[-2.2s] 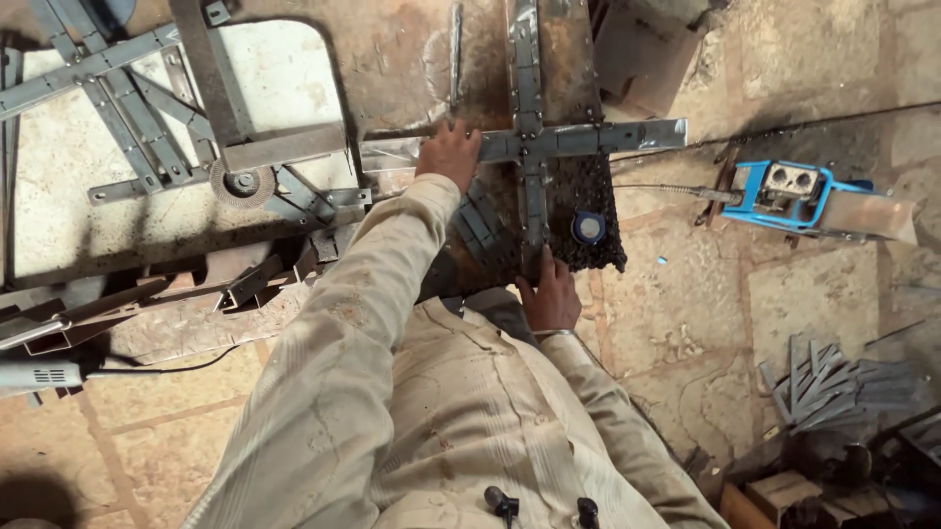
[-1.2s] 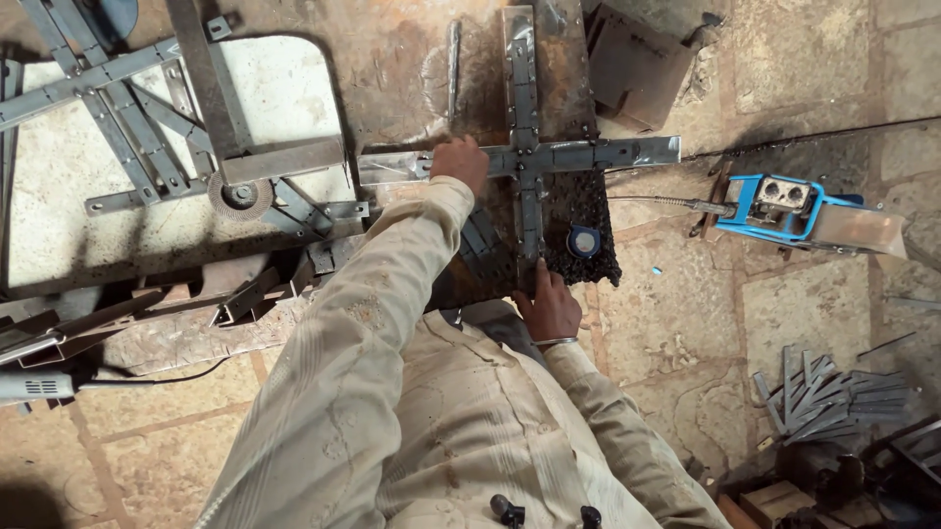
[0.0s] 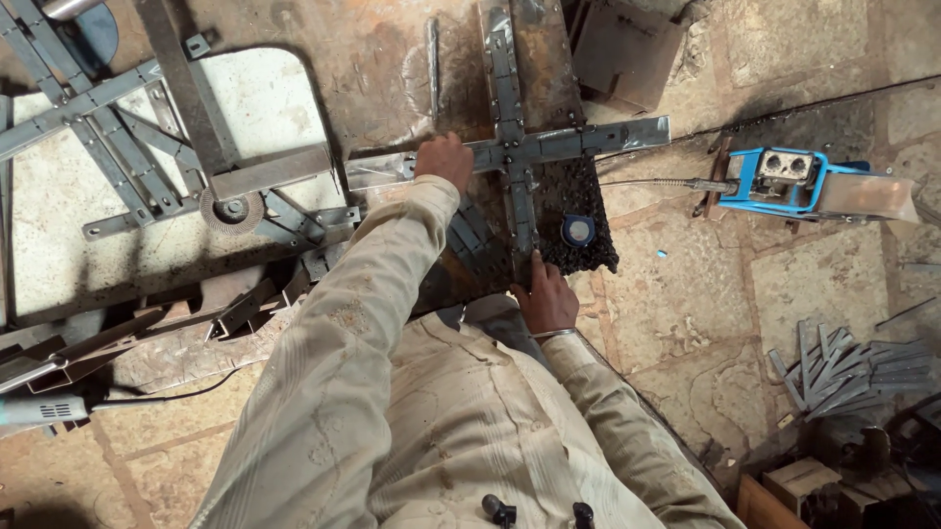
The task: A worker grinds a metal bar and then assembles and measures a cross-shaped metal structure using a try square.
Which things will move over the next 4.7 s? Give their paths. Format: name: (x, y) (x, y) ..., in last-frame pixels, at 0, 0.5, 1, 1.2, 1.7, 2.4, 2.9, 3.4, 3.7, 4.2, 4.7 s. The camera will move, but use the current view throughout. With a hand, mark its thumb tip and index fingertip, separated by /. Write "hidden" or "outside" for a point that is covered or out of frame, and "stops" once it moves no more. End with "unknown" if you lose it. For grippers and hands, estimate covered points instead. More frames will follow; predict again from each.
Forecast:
right hand: (512, 287)/(537, 251) (513, 288)/(539, 250) (515, 287)/(540, 250) (514, 288)/(540, 251) (514, 288)/(540, 251) (515, 287)/(540, 250) (514, 289)/(540, 250) (513, 287)/(539, 250) (512, 287)/(538, 249) (513, 284)/(539, 249) (518, 260)/(538, 264)

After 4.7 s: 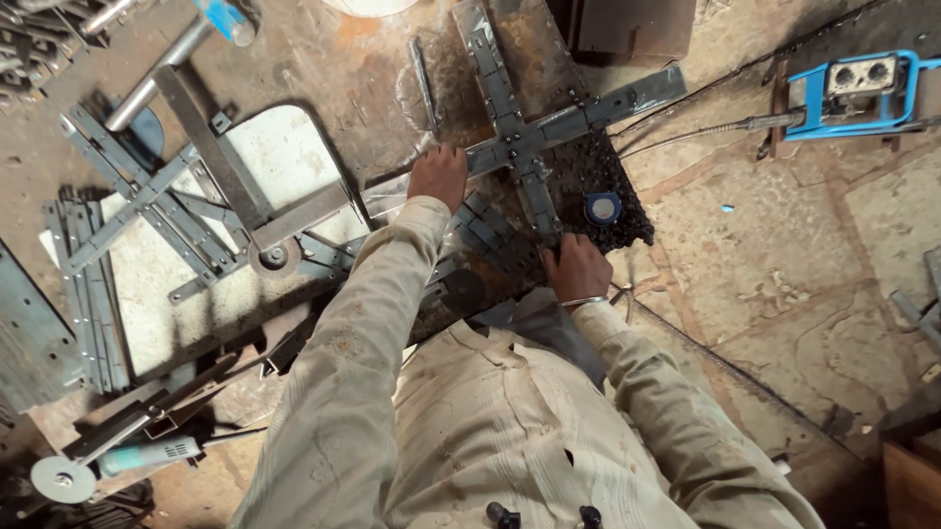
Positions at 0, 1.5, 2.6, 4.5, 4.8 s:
cross-shaped metal assembly: (519, 145) (511, 145) (524, 130) outside outside
left hand: (459, 172)/(454, 164) (461, 177)/(447, 158) (468, 174)/(429, 150) outside outside
right hand: (544, 250)/(565, 250) (542, 252)/(565, 251) (539, 256)/(534, 251) (747, 484)/(689, 459) (389, 336)/(380, 316)

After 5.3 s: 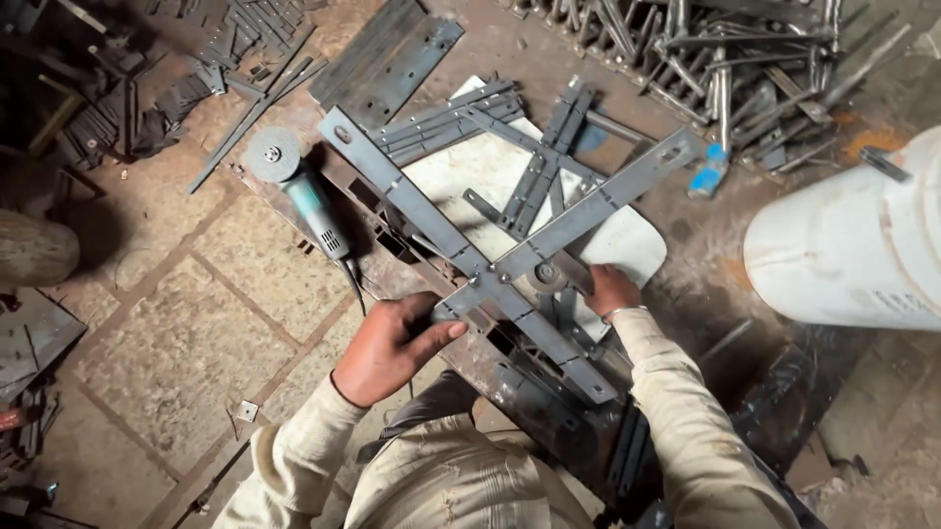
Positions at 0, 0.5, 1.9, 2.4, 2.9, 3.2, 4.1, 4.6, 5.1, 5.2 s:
cross-shaped metal assembly: (490, 279) (497, 280) outside outside outside outside outside outside outside outside
steel try square: (576, 270) (689, 241) outside outside outside outside outside outside outside outside
left hand: (460, 327)/(427, 332) (463, 330)/(434, 330) outside outside outside outside outside outside outside outside
right hand: (584, 295)/(593, 265) (639, 361)/(662, 320) outside outside outside outside outside outside outside outside

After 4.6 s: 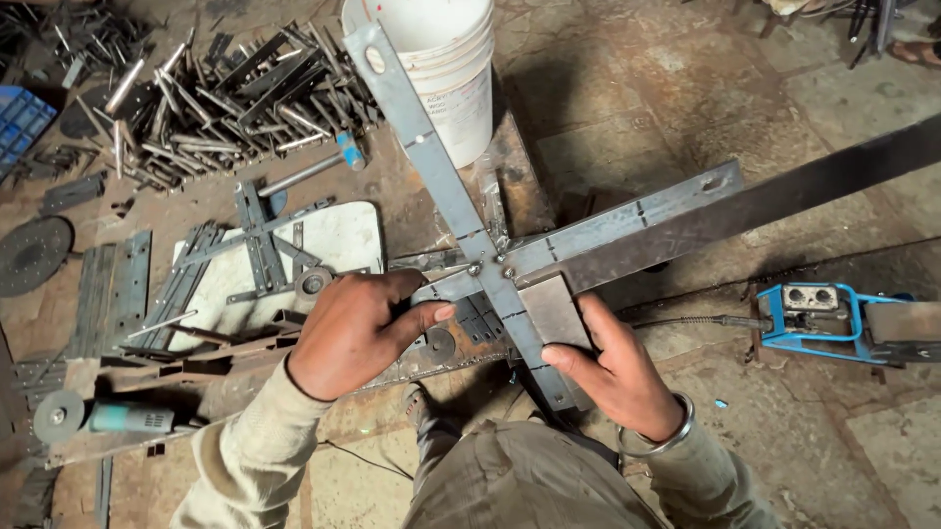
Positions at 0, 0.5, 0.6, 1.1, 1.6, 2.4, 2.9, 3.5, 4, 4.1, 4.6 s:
cross-shaped metal assembly: (490, 273) (475, 268) (467, 272) (440, 265) (424, 271) (399, 267) (386, 268) (390, 264) (400, 269) (404, 271) (410, 278)
steel try square: (698, 228) (675, 186) (666, 155) (501, 91) (473, 108) (697, 174) (700, 216) (681, 223) (680, 214) (684, 210) (670, 182)
left hand: (449, 315)/(400, 317) (441, 316)/(420, 310) (441, 321)/(426, 312) (445, 317)/(450, 319) (437, 322)/(447, 327) (396, 312)/(426, 330) (381, 312)/(419, 319) (365, 317)/(425, 311) (378, 317)/(433, 316) (382, 319)/(435, 327) (385, 324)/(442, 329)
right hand: (546, 351)/(544, 306) (545, 338)/(540, 280) (548, 333)/(542, 282) (531, 282)/(514, 231) (518, 269)/(504, 223) (633, 295)/(631, 256) (609, 344)/(605, 310) (607, 344)/(606, 318) (609, 342)/(605, 311) (612, 337)/(610, 304) (610, 311)/(614, 276)

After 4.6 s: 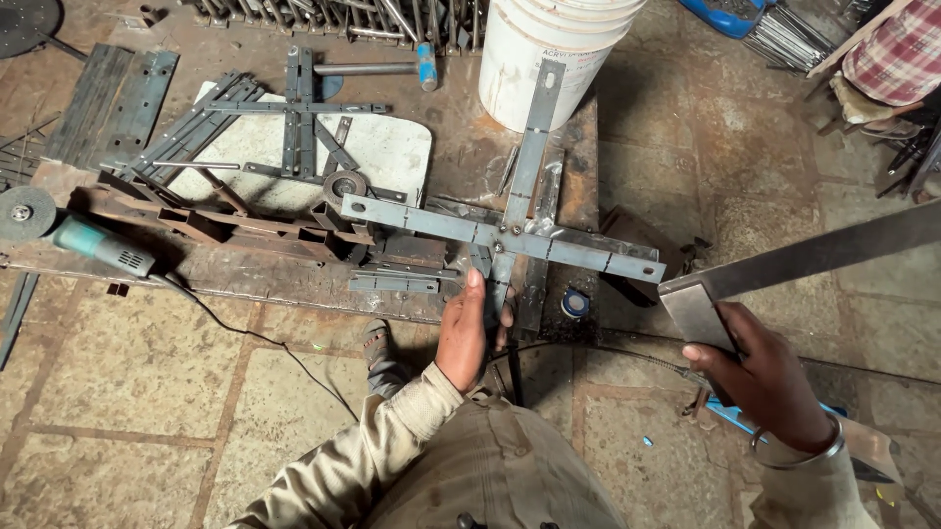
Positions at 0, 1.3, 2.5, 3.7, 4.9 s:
cross-shaped metal assembly: (509, 240) (563, 276) (565, 287) (558, 290) (558, 295)
steel try square: (809, 256) (735, 176) (735, 172) (729, 165) (713, 186)
left hand: (470, 274)/(513, 300) (543, 319)/(531, 342) (545, 328)/(532, 351) (541, 330)/(534, 347) (540, 336)/(530, 353)
right hand: (688, 349)/(700, 318) (663, 326)/(666, 277) (659, 339)/(649, 293) (653, 344)/(648, 298) (651, 351)/(649, 300)

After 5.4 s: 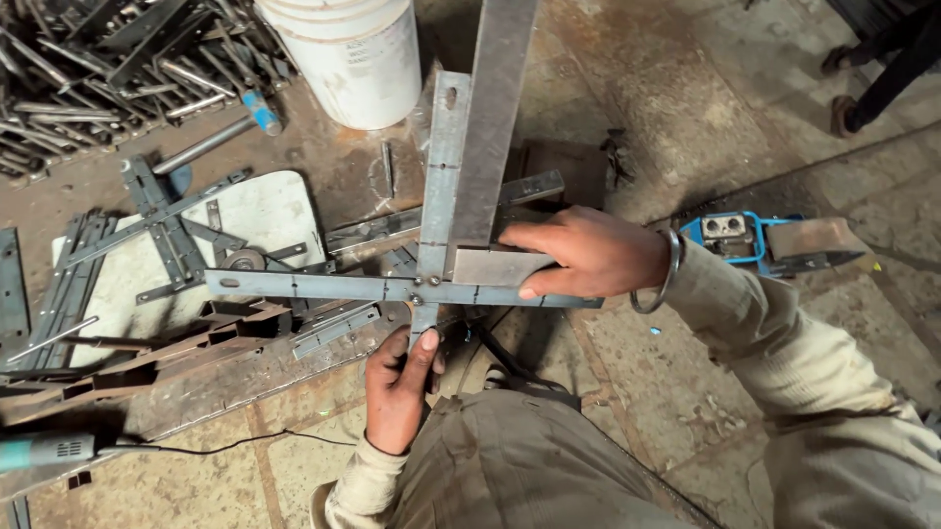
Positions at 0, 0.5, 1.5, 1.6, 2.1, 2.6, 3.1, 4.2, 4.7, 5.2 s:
cross-shaped metal assembly: (426, 291) (429, 294) (431, 301) (432, 299) (364, 319) (98, 471) (2, 511) (438, 240) (454, 244) (447, 237)
steel try square: (487, 140) (488, 146) (497, 136) (498, 136) (545, 103) (428, 241) (309, 266) (280, 249) stops
left hand: (431, 337)/(438, 352) (433, 340)/(441, 351) (432, 346)/(440, 365) (433, 345)/(440, 367) (373, 366)/(388, 378) (145, 497)/(177, 488) (61, 514)/(91, 501) (448, 266)/(457, 276) (467, 263)/(475, 268) (455, 259)/(461, 263)
right hand: (526, 296)/(501, 246) (528, 298)/(500, 247) (522, 301)/(497, 261) (522, 300)/(493, 261) (543, 244)/(528, 205) (459, 349)/(451, 327) (343, 312)/(337, 296) (473, 309)/(465, 310) (477, 307)/(475, 304) (460, 296)/(462, 291)

